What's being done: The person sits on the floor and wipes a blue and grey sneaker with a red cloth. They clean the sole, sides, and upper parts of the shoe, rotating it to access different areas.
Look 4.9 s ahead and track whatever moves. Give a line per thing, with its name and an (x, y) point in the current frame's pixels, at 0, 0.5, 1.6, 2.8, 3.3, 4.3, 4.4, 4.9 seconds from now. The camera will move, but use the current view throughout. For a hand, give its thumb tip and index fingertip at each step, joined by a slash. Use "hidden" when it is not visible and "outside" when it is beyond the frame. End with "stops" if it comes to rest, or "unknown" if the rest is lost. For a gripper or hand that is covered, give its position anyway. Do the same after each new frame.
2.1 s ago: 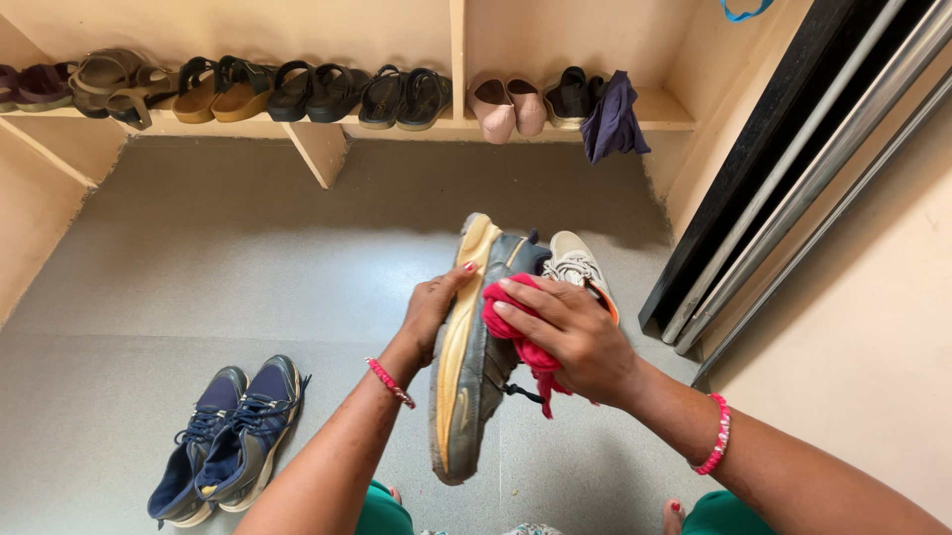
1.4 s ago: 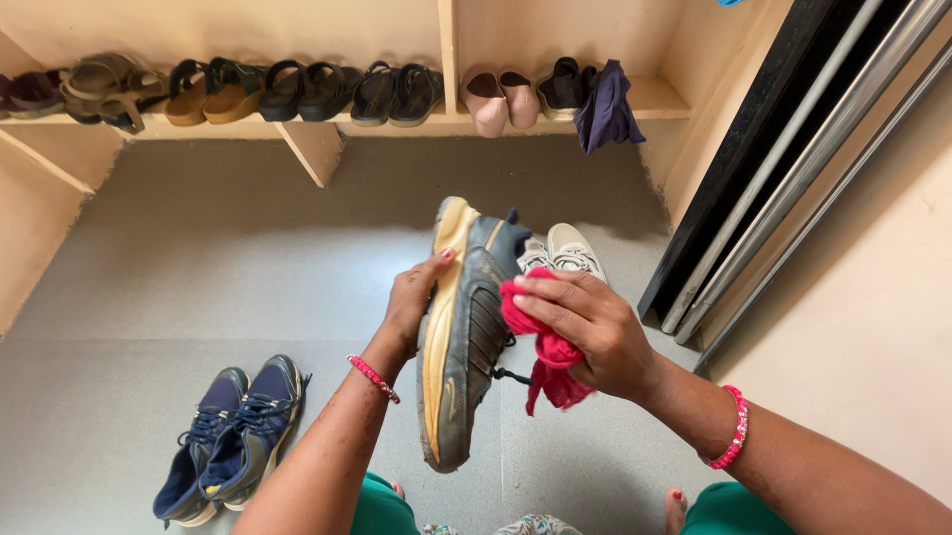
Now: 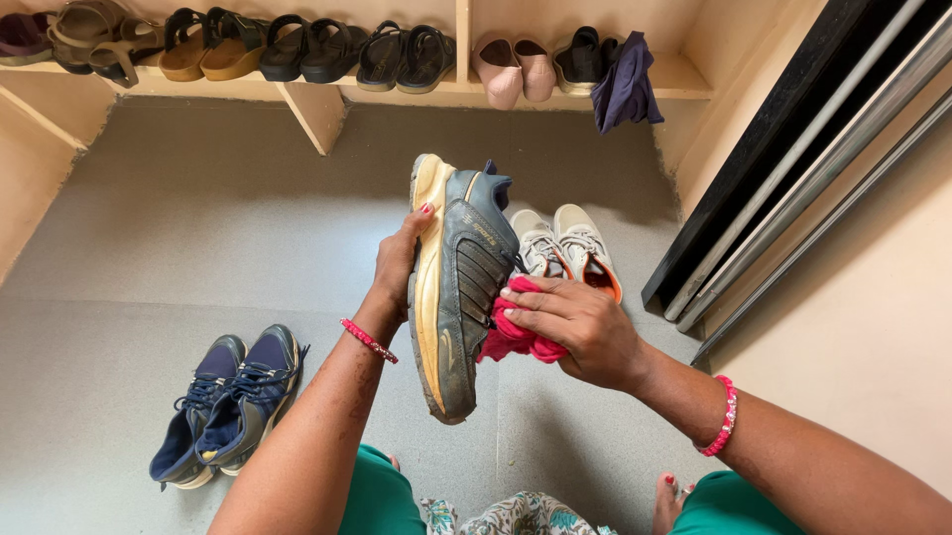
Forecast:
blue and grey sneaker: (457, 282) (478, 284) (425, 235) (431, 231) (426, 231) (435, 217) (450, 234) (522, 322)
red cloth: (518, 327) (504, 323) (493, 346) (518, 345) (523, 348) (538, 361) (536, 339) (543, 294)
left hand: (426, 212)/(450, 235) (453, 215)/(471, 238) (363, 186)/(408, 176) (356, 209)/(406, 189) (357, 212)/(398, 190) (395, 192)/(366, 167) (426, 204)/(387, 176) (509, 258)/(472, 244)
right hand: (522, 334)/(500, 303) (503, 344)/(474, 302) (505, 376)/(475, 341) (491, 369)/(506, 264) (503, 362)/(534, 308) (504, 359)/(513, 314) (516, 354)/(509, 291) (529, 293)/(538, 222)

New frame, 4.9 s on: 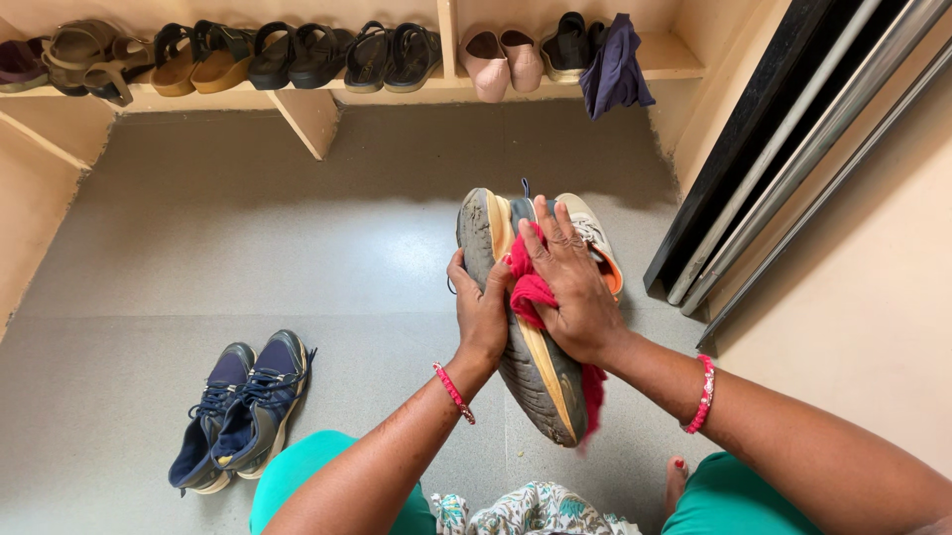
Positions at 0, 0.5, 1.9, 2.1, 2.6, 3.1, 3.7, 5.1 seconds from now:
blue and grey sneaker: (521, 320) (469, 253) (472, 268) (499, 283) (510, 277) (501, 273) (474, 251) (461, 251)
red cloth: (535, 291) (495, 319) (553, 286) (490, 389) (565, 256) (585, 256) (501, 304) (509, 308)
left hand: (501, 258)/(467, 247) (420, 224)/(425, 225) (390, 237)/(442, 214) (427, 241)/(485, 227) (455, 234)/(491, 236) (459, 240)/(503, 241) (438, 241)/(485, 232) (432, 231)/(440, 211)
right hand: (522, 291)/(524, 221) (484, 348)/(468, 286) (557, 276)/(534, 273) (563, 274)/(534, 278) (553, 252)/(544, 255) (573, 230)/(584, 232) (509, 319)/(480, 290) (512, 309)/(492, 265)

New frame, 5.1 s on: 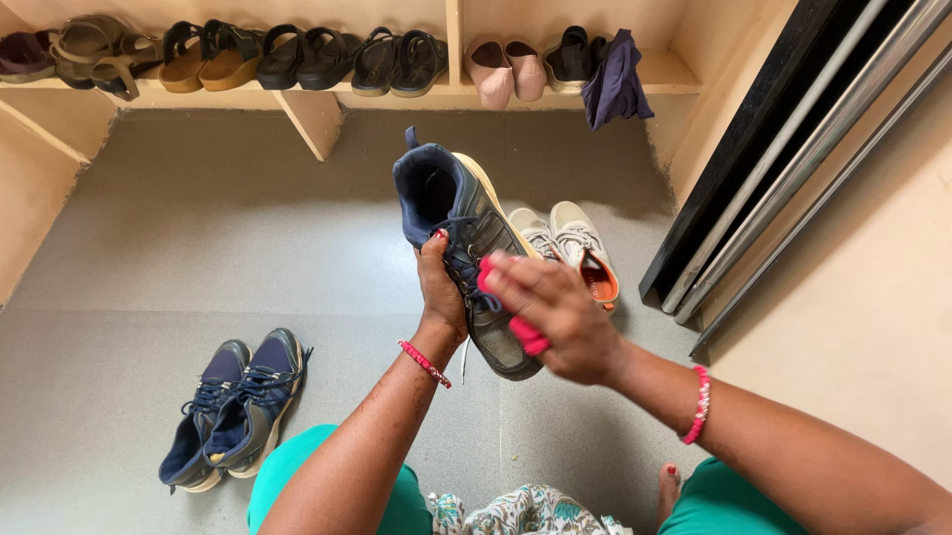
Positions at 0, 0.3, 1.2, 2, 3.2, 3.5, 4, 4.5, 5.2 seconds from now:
blue and grey sneaker: (467, 256) (466, 258) (482, 266) (486, 270) (488, 276) (491, 278) (494, 283) (509, 286) (509, 281)
red cloth: (515, 312) (520, 295) (518, 306) (545, 284) (517, 298) (534, 278) (525, 286) (557, 254) (561, 248)
left hand: (440, 235)/(447, 216) (428, 234)/(464, 223) (457, 243)/(461, 221) (453, 247)/(452, 219) (466, 257)/(460, 231) (462, 261)/(462, 232) (466, 260)/(462, 235) (479, 257)/(499, 242) (471, 262)/(514, 254)
right hand: (517, 313)/(499, 269) (521, 309)/(497, 273) (509, 327)/(488, 277) (526, 287)/(524, 231) (508, 331)/(491, 276) (526, 294)/(517, 241) (523, 313)/(505, 258) (547, 275)/(549, 222) (555, 251)/(549, 211)

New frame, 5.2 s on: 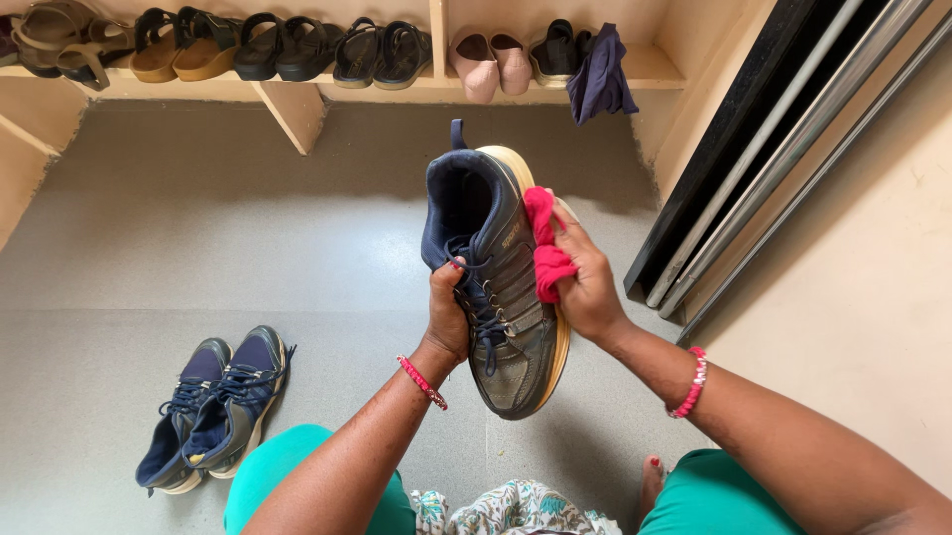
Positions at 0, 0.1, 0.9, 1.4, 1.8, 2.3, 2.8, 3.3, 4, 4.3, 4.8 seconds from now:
blue and grey sneaker: (495, 279) (499, 281) (508, 292) (494, 283) (502, 290) (491, 284) (498, 290) (505, 299) (426, 236) (402, 232) (492, 282)
red cloth: (547, 247) (552, 248) (555, 251) (516, 282) (543, 266) (515, 286) (527, 277) (552, 243) (502, 306) (490, 339) (552, 301)
left hand: (457, 261)/(500, 253) (461, 257)/(502, 251) (480, 276)/(504, 256) (474, 268)/(476, 236) (479, 270)/(501, 255) (471, 270)/(483, 241) (472, 268)/(502, 258) (479, 273)/(513, 271) (384, 228)/(418, 218) (356, 232)/(388, 213) (454, 250)/(497, 254)
right hand: (541, 250)/(535, 210) (549, 251)/(549, 205) (549, 256)/(537, 205) (510, 293)/(492, 253) (539, 266)/(524, 219) (514, 293)/(494, 252) (528, 284)/(512, 241) (539, 256)/(543, 194) (501, 331)/(483, 272) (498, 333)/(482, 277) (550, 262)/(539, 213)

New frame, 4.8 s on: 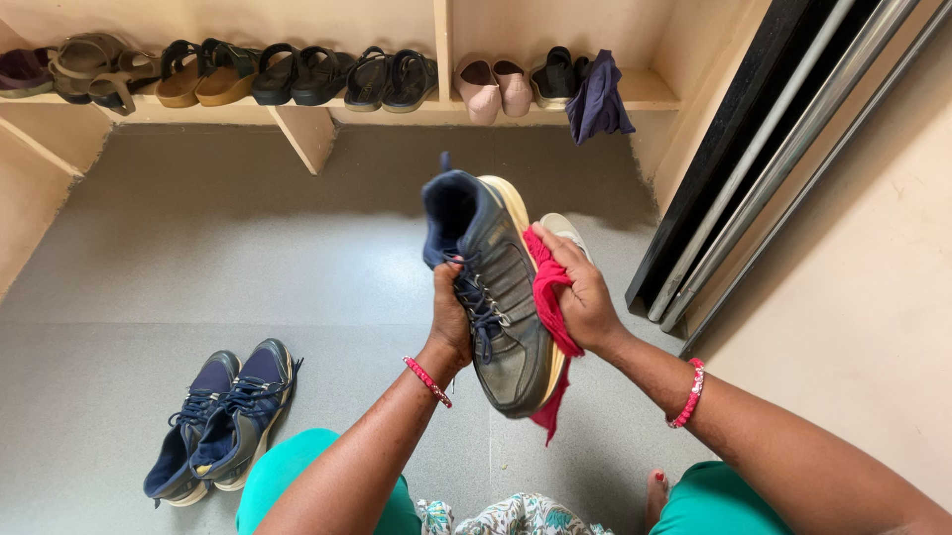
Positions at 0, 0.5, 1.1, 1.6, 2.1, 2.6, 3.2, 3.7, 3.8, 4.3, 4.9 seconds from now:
blue and grey sneaker: (494, 291) (458, 272) (514, 300) (630, 248) (797, 190) (787, 158) (675, 206) (637, 203) (623, 206) (502, 240) (501, 253)
red cloth: (552, 309) (521, 282) (577, 311) (639, 392) (730, 392) (667, 348) (605, 365) (602, 395) (689, 308) (573, 333) (528, 235)
left hand: (456, 260)/(498, 264) (416, 248)/(457, 240) (465, 270)/(479, 271) (442, 459)/(424, 438) (397, 476)/(390, 457) (365, 472)/(361, 458) (372, 477)/(367, 462) outside outside (534, 282)/(516, 248) (508, 267)/(510, 249)
right hand: (549, 271)/(538, 224) (517, 292)/(514, 245) (560, 281)/(539, 280) (721, 274)/(666, 268) (864, 243)/(815, 232) (856, 200)/(815, 177) (727, 243)/(690, 229) (716, 243)/(669, 225) (706, 249)/(653, 230) (547, 302)/(572, 241) (539, 261)/(531, 218)

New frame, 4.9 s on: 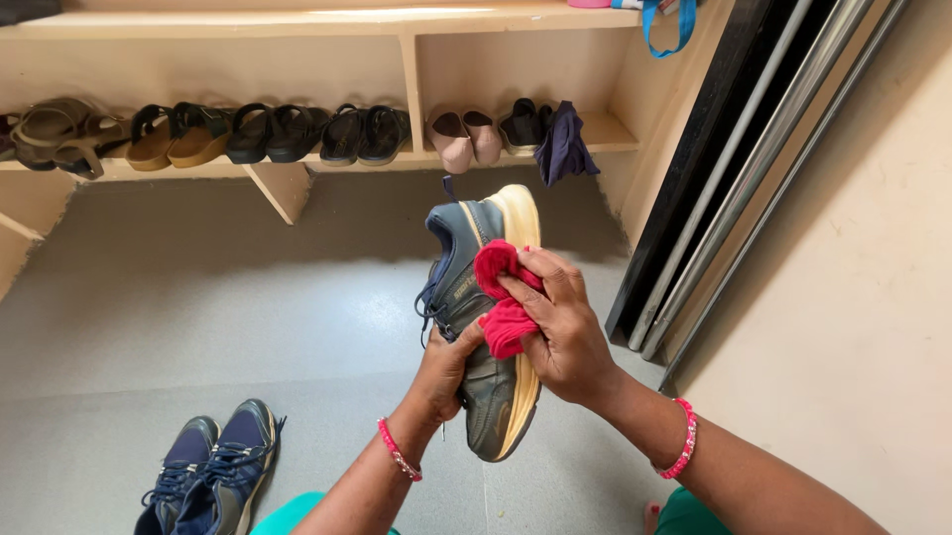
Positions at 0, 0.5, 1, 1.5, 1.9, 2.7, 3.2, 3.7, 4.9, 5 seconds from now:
blue and grey sneaker: (482, 309) (511, 344) (487, 331) (512, 351) (526, 374) (469, 328) (502, 351) (486, 343) (512, 358) (505, 355)
red cloth: (506, 297) (582, 286) (532, 262) (568, 263) (612, 334) (510, 291) (555, 270) (528, 278) (572, 302) (562, 287)
left hand: (489, 324)/(491, 304) (518, 372)/(502, 320) (489, 331)/(483, 310) (523, 364)/(507, 325) (529, 400)/(514, 331) (472, 328)/(461, 300) (506, 359)/(492, 323) (486, 342)/(477, 317) (511, 366)/(498, 325) (505, 361)/(492, 322)
right hand: (518, 321)/(508, 281) (592, 244)/(574, 210) (539, 292)/(533, 252) (571, 270)/(567, 233) (581, 258)/(570, 259) (517, 324)/(514, 279) (561, 272)/(556, 238) (543, 302)/(534, 264) (564, 268)/(558, 244) (558, 275)/(553, 245)

